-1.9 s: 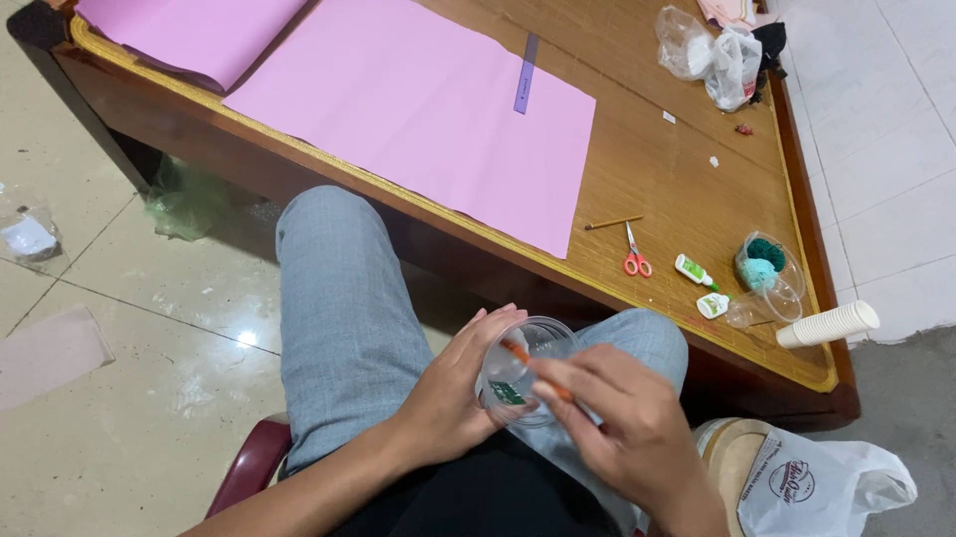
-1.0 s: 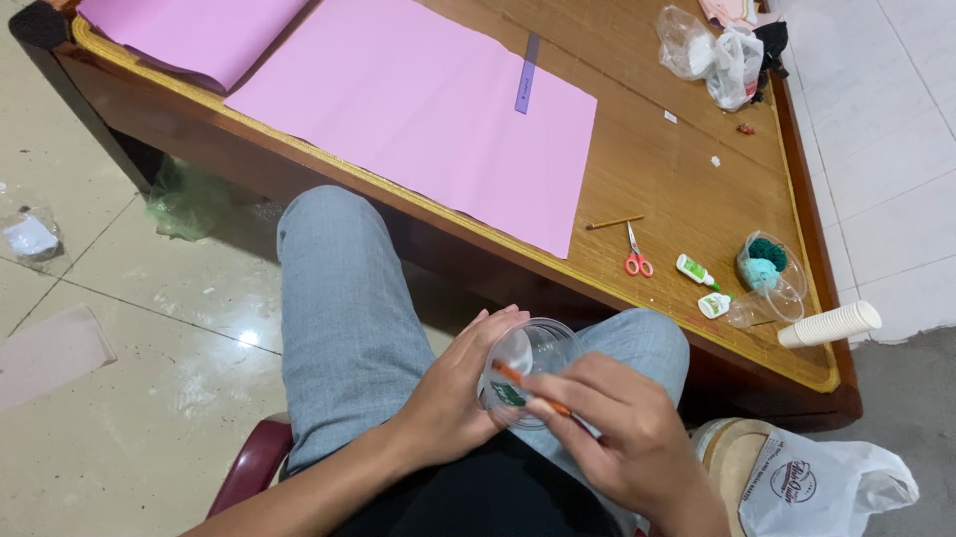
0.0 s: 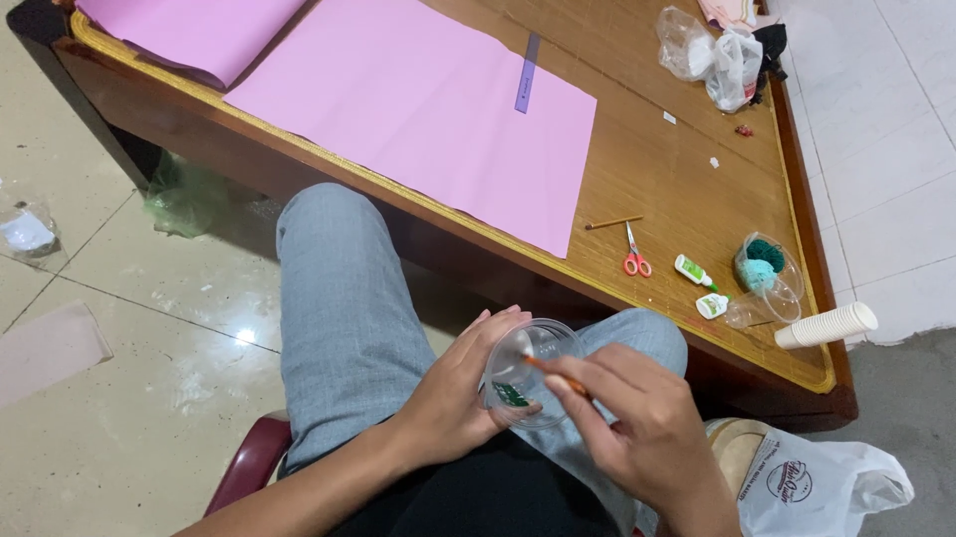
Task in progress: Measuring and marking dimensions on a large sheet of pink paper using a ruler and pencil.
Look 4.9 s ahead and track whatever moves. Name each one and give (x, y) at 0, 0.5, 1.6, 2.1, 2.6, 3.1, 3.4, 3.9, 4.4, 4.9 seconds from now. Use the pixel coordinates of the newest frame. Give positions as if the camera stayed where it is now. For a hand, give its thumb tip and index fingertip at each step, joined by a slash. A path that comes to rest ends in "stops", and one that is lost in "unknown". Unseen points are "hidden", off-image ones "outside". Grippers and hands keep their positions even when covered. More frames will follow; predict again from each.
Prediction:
clear plastic cup with green label: (529, 371) (527, 371) (525, 362) (517, 345) (510, 340) (506, 332) (508, 332) (507, 333) stops
orange-handled paintbrush: (550, 371) (541, 358) (564, 363) (530, 370) (576, 351) (602, 357) (610, 357) (567, 342) (551, 330) (542, 331)
left hand: (541, 407)/(530, 319) (540, 406)/(528, 317) (534, 386)/(528, 308) (521, 374)/(512, 297) (524, 370)/(508, 285) (522, 368)/(503, 276) (524, 368)/(503, 279) (523, 370)/(503, 279) (524, 373)/(505, 282) (525, 375)/(506, 287)
right hand: (548, 387)/(540, 368) (544, 384)/(537, 361) (576, 405)/(571, 376) (552, 383)/(545, 374) (627, 373)/(608, 358) (672, 377)/(647, 366) (678, 374)/(654, 361) (595, 367)/(590, 352) (557, 352)/(561, 336) (546, 348)/(552, 336)

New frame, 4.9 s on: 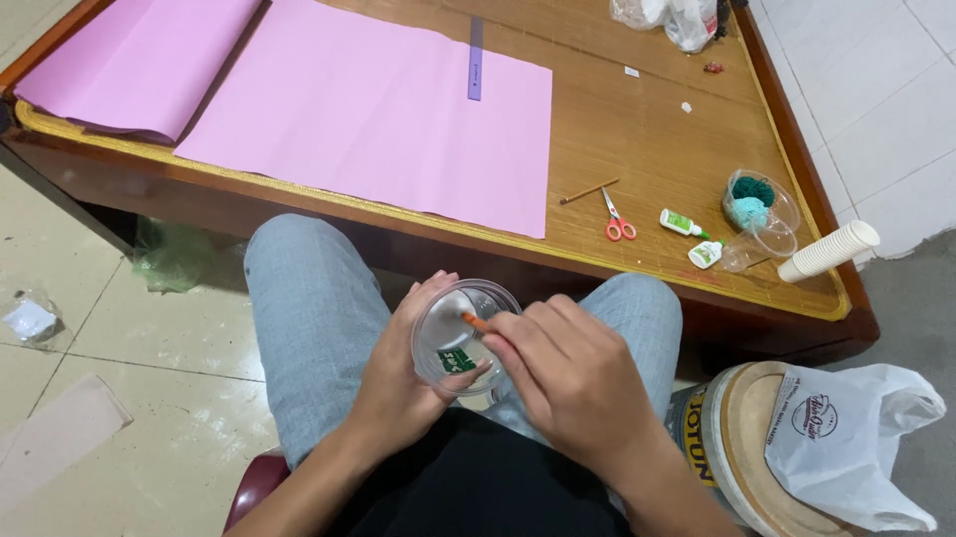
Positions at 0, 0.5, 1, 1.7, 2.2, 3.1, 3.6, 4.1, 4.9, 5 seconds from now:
clear plastic cup with green label: (463, 336) (467, 340) (465, 350) (461, 343) (456, 337) (447, 324) (451, 327) stops
orange-handled paintbrush: (478, 324) (471, 337) (480, 342) (459, 366) (483, 339) (512, 337) (465, 344) (474, 323) (463, 333) (466, 326)
left hand: (488, 367)/(452, 283) (485, 365)/(452, 290) (473, 359)/(453, 304) (464, 361)/(439, 295) (472, 358)/(436, 289) (468, 352)/(427, 273) (466, 355)/(431, 278) (472, 360)/(436, 282) stops
right hand: (483, 340)/(490, 327) (489, 360)/(488, 346) (486, 387)/(484, 361) (481, 385)/(470, 365) (528, 354)/(505, 339) (565, 358)/(548, 341) (489, 369)/(481, 347) (487, 357)/(482, 332) (476, 364)/(473, 345) (475, 363)/(471, 339)

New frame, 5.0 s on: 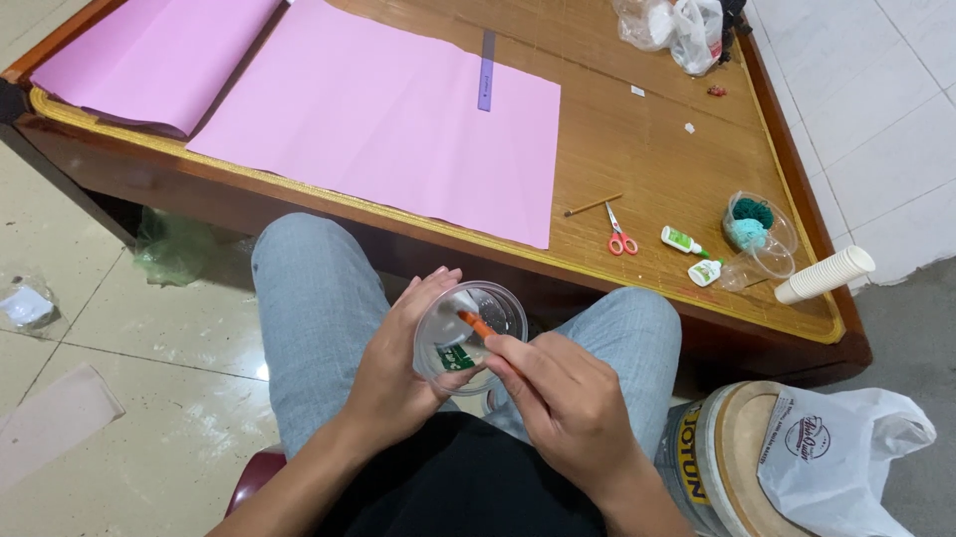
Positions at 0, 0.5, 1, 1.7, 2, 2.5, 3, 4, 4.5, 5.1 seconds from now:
orange-handled paintbrush: (482, 330) (463, 350) (485, 320) (478, 326) (462, 349) (469, 348) (479, 321) (456, 355) (477, 338) (457, 355)
right hand: (490, 366)/(487, 342) (484, 380)/(475, 357) (492, 362)/(488, 338) (485, 367)/(479, 338) (486, 380)/(474, 357) (486, 367)/(477, 349) (492, 342)/(487, 335) (477, 376)/(472, 367) (490, 356)/(486, 350) (479, 377)/(473, 369)

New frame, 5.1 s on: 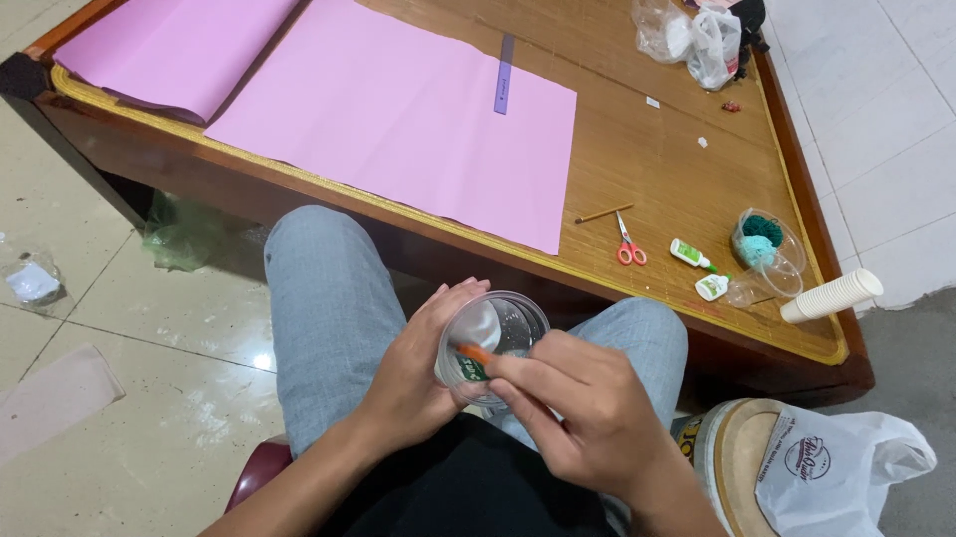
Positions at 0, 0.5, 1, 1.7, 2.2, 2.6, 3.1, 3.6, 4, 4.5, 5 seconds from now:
orange-handled paintbrush: (478, 355) (497, 331) (477, 345) (479, 354) (501, 332) (491, 331) (483, 360) (497, 329) (490, 327) (472, 363) (496, 337)
right hand: (499, 378)/(493, 370) (506, 360)/(502, 348) (494, 379)/(487, 364) (501, 379)/(493, 369) (512, 364)/(507, 349) (505, 372)/(498, 354) (497, 383)/(495, 369) (510, 365)/(501, 349) (506, 366)/(497, 345) (497, 384)/(488, 365) (506, 361)/(499, 343)

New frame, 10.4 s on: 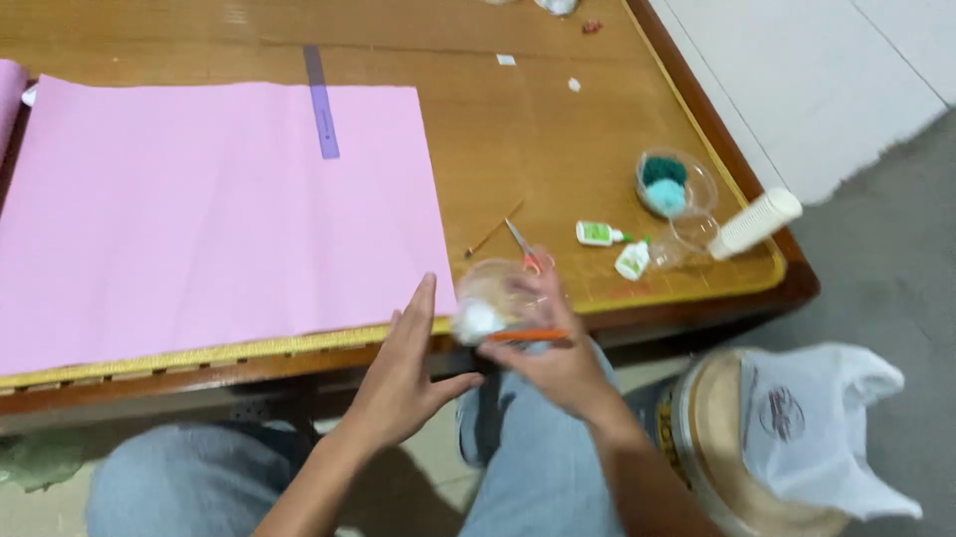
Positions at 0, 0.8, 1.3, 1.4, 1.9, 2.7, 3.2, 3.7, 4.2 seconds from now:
clear plastic cup with green label: (500, 303) (582, 201) stops
orange-handled paintbrush: (526, 336) (597, 206) (594, 186) stops
purple transparent ruler: (321, 101) (321, 101) (321, 101) (321, 101) (321, 101) (314, 105) (353, 212) (336, 283) (329, 294)
left hand: (476, 379)/(429, 280) (356, 288)/(362, 293) (356, 278)/(342, 308) (354, 277)/(341, 305) (349, 299)/(350, 296) (372, 325)/(368, 300) (358, 307)/(354, 304) (373, 286)/(367, 262) (373, 295)/(375, 279)
right hand: (486, 348)/(538, 250) (552, 198)/(615, 161) (577, 220)/(645, 202) (599, 236)/(642, 221) (396, 196)/(398, 213) (325, 160)/(344, 162) (395, 266)/(403, 264) (439, 269)/(439, 271) (479, 224)/(494, 209)

